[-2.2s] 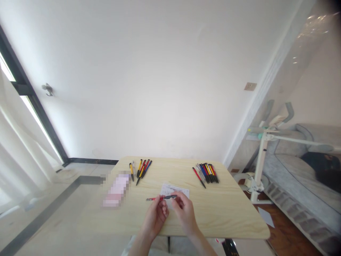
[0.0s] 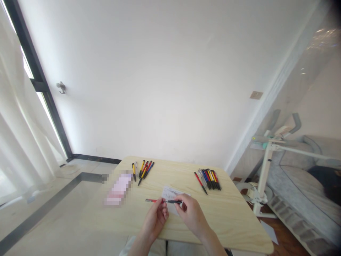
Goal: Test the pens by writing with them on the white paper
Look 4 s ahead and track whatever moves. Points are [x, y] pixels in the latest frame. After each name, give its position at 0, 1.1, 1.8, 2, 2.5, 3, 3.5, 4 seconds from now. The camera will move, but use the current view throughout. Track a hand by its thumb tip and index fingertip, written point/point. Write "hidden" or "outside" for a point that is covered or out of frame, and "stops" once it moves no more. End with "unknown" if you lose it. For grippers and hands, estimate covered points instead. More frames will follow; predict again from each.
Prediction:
black pen grip tip: [175, 202] [179, 201] [191, 205] [191, 204] [188, 204] [188, 204] [184, 204] hidden
right hand: [177, 205]/[173, 202] [182, 204]/[179, 202] [192, 207]/[192, 208] [191, 207]/[191, 209] [189, 206]/[190, 209] [190, 211]/[191, 208] [191, 211]/[191, 206] [179, 208]/[177, 204]

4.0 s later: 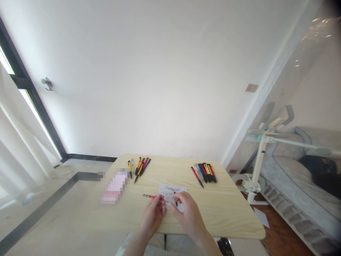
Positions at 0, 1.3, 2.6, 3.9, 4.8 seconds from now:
red pen barrel: [151, 196] [152, 199] [150, 199] [148, 198] [136, 197]
thin ink refill: [166, 201] [169, 203] [161, 198] [159, 198] [145, 195]
left hand: [161, 196]/[163, 198] [165, 199]/[165, 201] [158, 196]/[158, 198] [156, 196]/[155, 197] [144, 194]/[143, 195]
right hand: [174, 203]/[173, 200] [177, 204]/[175, 208] [186, 200]/[183, 201] [185, 199]/[182, 197] [161, 208]/[159, 208]

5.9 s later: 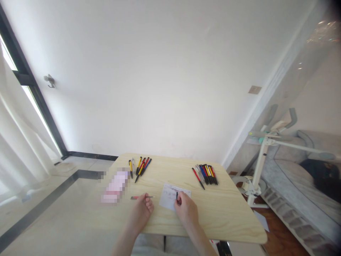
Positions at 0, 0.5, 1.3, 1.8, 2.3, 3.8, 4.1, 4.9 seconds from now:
red pen barrel: [139, 197] [140, 197] [142, 196] [142, 196] [143, 196] [160, 183] [167, 181] [170, 180]
thin ink refill: [150, 197] [151, 196] [153, 196] [153, 197] [155, 197] [174, 198] [177, 198] [179, 196]
left hand: [147, 195]/[147, 196] [148, 195]/[148, 196] [150, 195]/[150, 196] [151, 195]/[150, 196] [153, 195]/[152, 196] [169, 188]/[169, 193] [175, 189]/[174, 191] [177, 186]/[176, 187]
right hand: [179, 201]/[179, 202] [188, 202]/[185, 197] [179, 196]/[180, 196] [187, 197]/[185, 198] [182, 198]/[179, 197] [179, 203]/[175, 204] [179, 200]/[175, 201] [180, 200]/[176, 198]

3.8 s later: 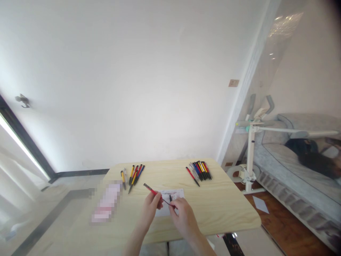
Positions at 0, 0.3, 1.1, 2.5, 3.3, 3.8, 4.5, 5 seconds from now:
red pen barrel: [152, 191] [159, 187] [161, 186] [151, 186] [147, 192] [148, 193] [155, 189] [160, 191]
thin ink refill: [167, 203] [170, 202] [171, 200] [169, 200] [179, 201] [177, 204] hidden hidden
left hand: [161, 194]/[162, 199] [166, 193]/[167, 195] [168, 190]/[168, 191] [158, 187]/[158, 188] [154, 194]/[155, 190] [154, 195]/[155, 192] [164, 192]/[165, 190] [168, 195]/[169, 193]
right hand: [173, 207]/[169, 209] [172, 204]/[168, 205] [174, 204]/[169, 203] [177, 207]/[173, 207] [183, 209]/[178, 201] [180, 209]/[177, 202] [172, 195]/[168, 196] [172, 198]/[168, 197]

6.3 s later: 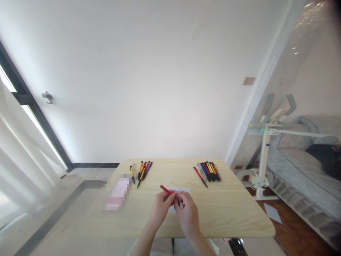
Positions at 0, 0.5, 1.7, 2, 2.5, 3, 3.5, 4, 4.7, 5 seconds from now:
red pen barrel: [167, 191] [157, 189] [161, 192] [161, 191] [167, 189] [172, 197] [172, 198] [173, 195] [167, 188] [161, 187]
left hand: [175, 194]/[177, 194] [166, 193]/[166, 197] [166, 199]/[166, 202] [167, 199]/[167, 202] [170, 195]/[167, 204] [173, 193]/[167, 203] [164, 195]/[164, 203] [175, 197]/[169, 202] [168, 192]/[168, 201] [164, 191]/[166, 195]
right hand: [175, 199]/[174, 198] [188, 200]/[187, 200] [188, 199]/[186, 198] [190, 200]/[187, 198] [192, 199]/[189, 197] [192, 200]/[189, 197] [191, 200]/[188, 198] [188, 200]/[187, 199] stops

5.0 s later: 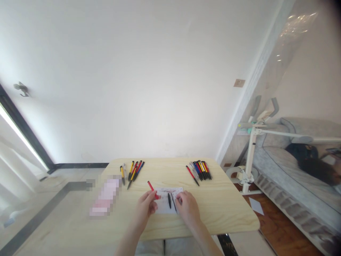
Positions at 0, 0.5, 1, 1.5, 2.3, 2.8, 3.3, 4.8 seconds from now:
red pen barrel: [152, 188] [153, 194] [155, 195] [147, 193] [153, 196] stops
thin ink refill: [174, 202] [174, 202] [174, 202] [174, 202] [173, 204] [176, 196] [170, 198] [168, 197]
left hand: [155, 192]/[158, 196] [157, 194]/[157, 195] [161, 196]/[162, 197] [152, 194]/[153, 194] [156, 196]/[158, 196] stops
right hand: [179, 199]/[177, 201] [173, 199]/[170, 201] [169, 201]/[166, 202] [176, 202]/[174, 200] [177, 207]/[175, 208] [181, 203]/[179, 204] [178, 202]/[178, 203] [178, 199]/[175, 199]

